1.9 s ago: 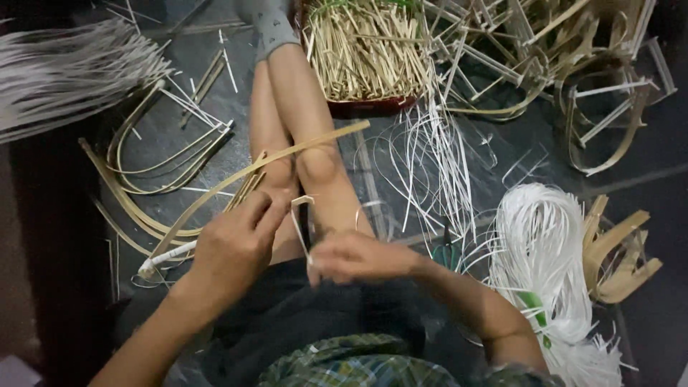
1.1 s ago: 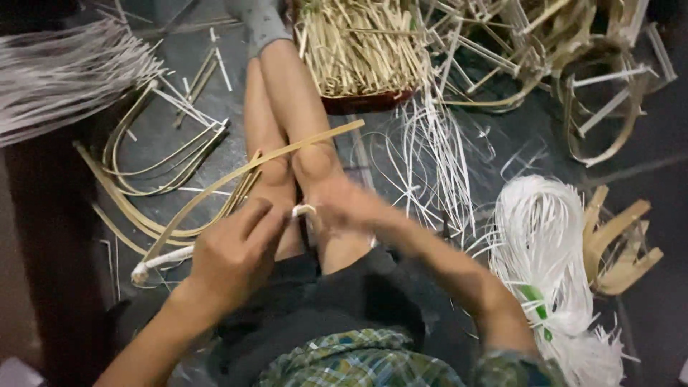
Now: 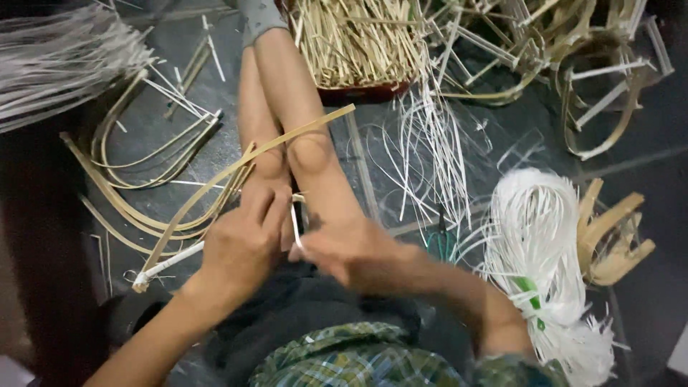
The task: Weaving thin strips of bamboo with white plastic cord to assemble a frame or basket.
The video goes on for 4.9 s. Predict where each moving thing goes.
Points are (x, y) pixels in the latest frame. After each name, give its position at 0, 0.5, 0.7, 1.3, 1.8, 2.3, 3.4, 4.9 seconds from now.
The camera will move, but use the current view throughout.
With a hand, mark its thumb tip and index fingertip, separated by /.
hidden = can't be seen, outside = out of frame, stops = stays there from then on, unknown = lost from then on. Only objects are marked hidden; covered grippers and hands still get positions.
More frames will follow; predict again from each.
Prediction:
bamboo frame with white-wrapped crossbar: (213, 183) (204, 180) (207, 183) (222, 224) (263, 252) (229, 317) (168, 318) (163, 326)
white plastic cord: (296, 228) (303, 250) (297, 250) (345, 255) (391, 198) (367, 229) (334, 241) (359, 205)
left hand: (278, 224)/(284, 193) (274, 238)/(287, 212) (287, 238)/(293, 221) (310, 225)/(323, 222) (302, 110)/(293, 81) (293, 144)/(302, 130) (330, 267)/(313, 246) (303, 275)/(320, 247)
right hand: (311, 256)/(296, 253) (316, 279)/(316, 293) (318, 271)/(318, 287) (335, 231)/(319, 220) (385, 175)/(385, 169) (351, 210)/(348, 202) (320, 229)/(315, 229) (387, 153)/(388, 157)

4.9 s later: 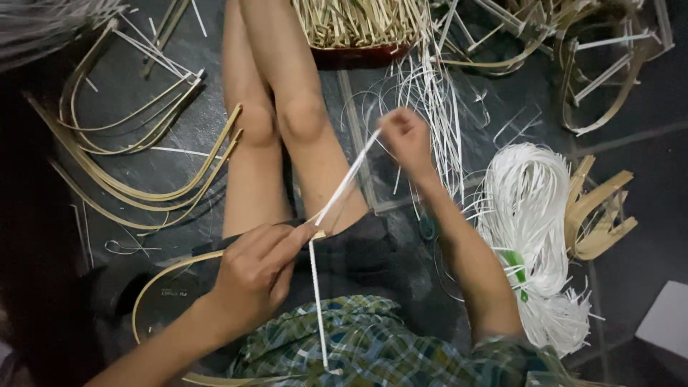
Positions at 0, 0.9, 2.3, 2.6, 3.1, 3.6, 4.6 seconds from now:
bamboo frame with white-wrapped crossbar: (135, 312) (143, 307) (178, 296) (168, 297) (184, 290) (180, 360) (176, 357)
white plastic cord: (349, 177) (312, 221) (304, 219) (311, 208) (309, 204) (291, 193) (304, 180)
left hand: (291, 253)/(311, 224) (292, 258)/(306, 228) (292, 238)/(300, 236) (283, 234)/(296, 219) (285, 214)/(298, 200) (253, 190)/(261, 172) (271, 183)/(278, 167)
right hand: (381, 122)/(381, 126) (320, 211)/(318, 229) (305, 220)/(308, 223) (332, 195)/(331, 213) (314, 218)/(311, 198) (320, 218)/(306, 212) (313, 184)/(316, 176)

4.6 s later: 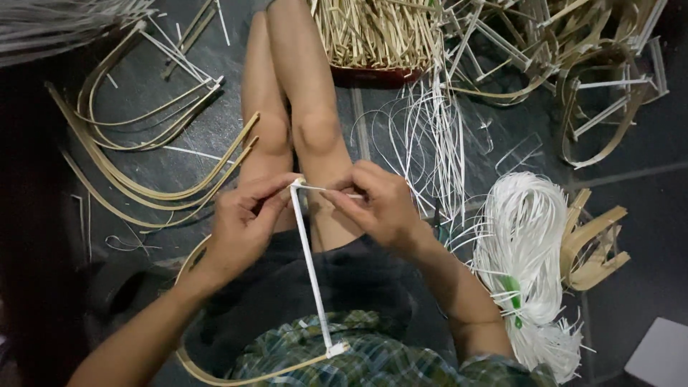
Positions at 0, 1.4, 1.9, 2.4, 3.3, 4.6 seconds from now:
bamboo frame with white-wrapped crossbar: (183, 355) (179, 354) (172, 355) (216, 353) (218, 357) (300, 325)
white plastic cord: (320, 190) (326, 191) (321, 194) (259, 167) (261, 180) (243, 203)
left hand: (287, 191)/(295, 176) (297, 198)/(312, 187) (303, 204)/(318, 193) (297, 177)/(305, 167) (296, 195)/(307, 181) (330, 270)/(343, 271)
right hand: (329, 195)/(332, 188) (324, 197)/(323, 189) (321, 201)/(317, 191) (344, 150)/(343, 86) (329, 233)/(332, 218) (296, 217)/(298, 212)

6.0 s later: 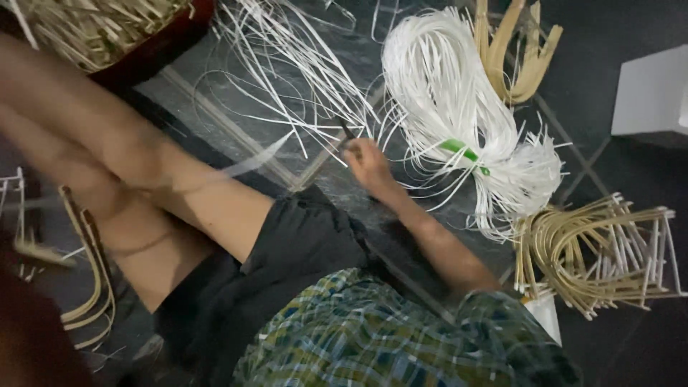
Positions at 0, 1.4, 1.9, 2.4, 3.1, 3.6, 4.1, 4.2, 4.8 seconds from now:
bamboo frame with white-wrapped crossbar: (38, 253) (93, 169) outside stops
white plastic cord: (253, 163) (223, 191) hidden hidden hidden hidden hidden hidden hidden
green-handled scissors: (349, 137) (282, 264) (322, 162) (308, 174) stops
long curved bamboo strip: hidden hidden outside outside outside (13, 283) (5, 288) stops
short bamboo stick: hidden hidden hidden hidden hidden hidden (35, 8) (59, 22) (85, 30)
left hand: outside/(23, 246) (205, 268)/(184, 251) outside (66, 252)/(67, 243) (10, 350)/outside (150, 262)/(135, 231) (134, 262)/(113, 238) stops
right hand: (346, 153)/(348, 146) (268, 285)/(266, 267) (317, 177)/(324, 171) (304, 184)/(307, 167) (185, 155)/(180, 138) (79, 55)/(73, 42) (94, 21)/(91, 17) (97, 33)/(96, 28) (100, 45)/(108, 35)

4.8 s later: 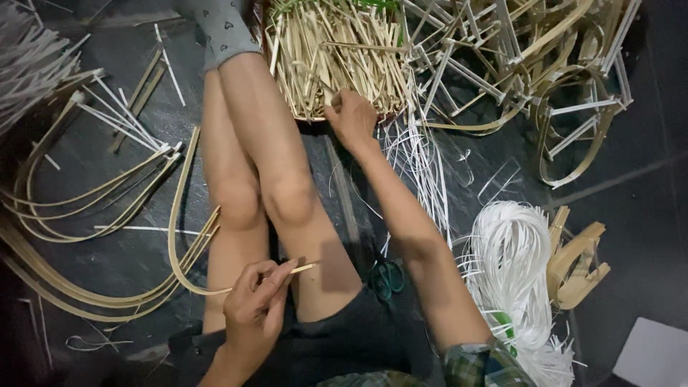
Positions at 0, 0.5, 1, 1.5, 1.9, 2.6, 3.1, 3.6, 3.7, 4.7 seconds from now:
long curved bamboo strip: (173, 245) (174, 249) (172, 279) (182, 333) (187, 340) (196, 333) (198, 279) (199, 281) (195, 286) (213, 247)
short bamboo stick: (327, 95) (318, 120) (343, 164) (262, 289) (252, 306) (262, 295) (293, 343) (304, 319) (296, 309) (215, 320)
left hand: (283, 282)/(290, 261) (282, 284)/(288, 262) (267, 289)/(268, 267) (282, 321)/(274, 298) (280, 332)/(275, 313) (286, 340)/(280, 334) (283, 330)/(278, 325) (285, 317)/(284, 305) (281, 322)/(282, 313) (218, 326)/(215, 326)
right hand: (327, 107)/(336, 105) (341, 122)/(332, 117) (362, 166)/(357, 154) (318, 287)/(301, 275) (307, 305)/(292, 293) (305, 339)/(301, 323) (317, 358)/(318, 341) (341, 321)/(332, 326) (360, 286)/(348, 274) (278, 305)/(272, 257)

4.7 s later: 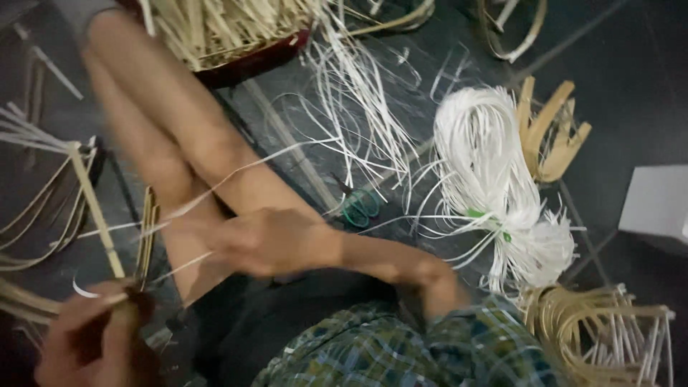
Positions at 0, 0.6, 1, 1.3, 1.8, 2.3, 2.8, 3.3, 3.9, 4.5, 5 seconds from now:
long curved bamboo strip: (105, 236) (40, 336) (66, 346) (69, 345) (69, 343) (74, 344) (61, 351) (45, 363) (40, 366) (55, 342) (19, 372)
short bamboo stick: (113, 299) (195, 285) (154, 350) (156, 349) (167, 294) (166, 307) (170, 301) (168, 317) (162, 323) (135, 335) (106, 372)
white plastic cord: (204, 256) (266, 244) (261, 289) (260, 291) (190, 259) (216, 258) (217, 266) (186, 275) (184, 277) (242, 274) (234, 268)
left hand: (120, 303)/(114, 304) (192, 295)/(189, 278) (230, 310)/(233, 292) (231, 310)/(233, 295) (177, 298)/(168, 281) (187, 298)/(173, 283) (182, 301)/(170, 288) (198, 307)/(190, 289) (193, 303)/(184, 296) (218, 279)/(218, 261) (216, 309)/(207, 297)
right hand: (208, 270)/(174, 226) (318, 198)/(308, 184) (199, 261)/(198, 262) (197, 260)/(192, 262) (215, 262)/(200, 252) (207, 270)/(206, 260) (207, 278)/(202, 270) (183, 273)/(177, 267) (190, 264)/(197, 252) (245, 314)/(263, 303) (233, 255)/(243, 268)

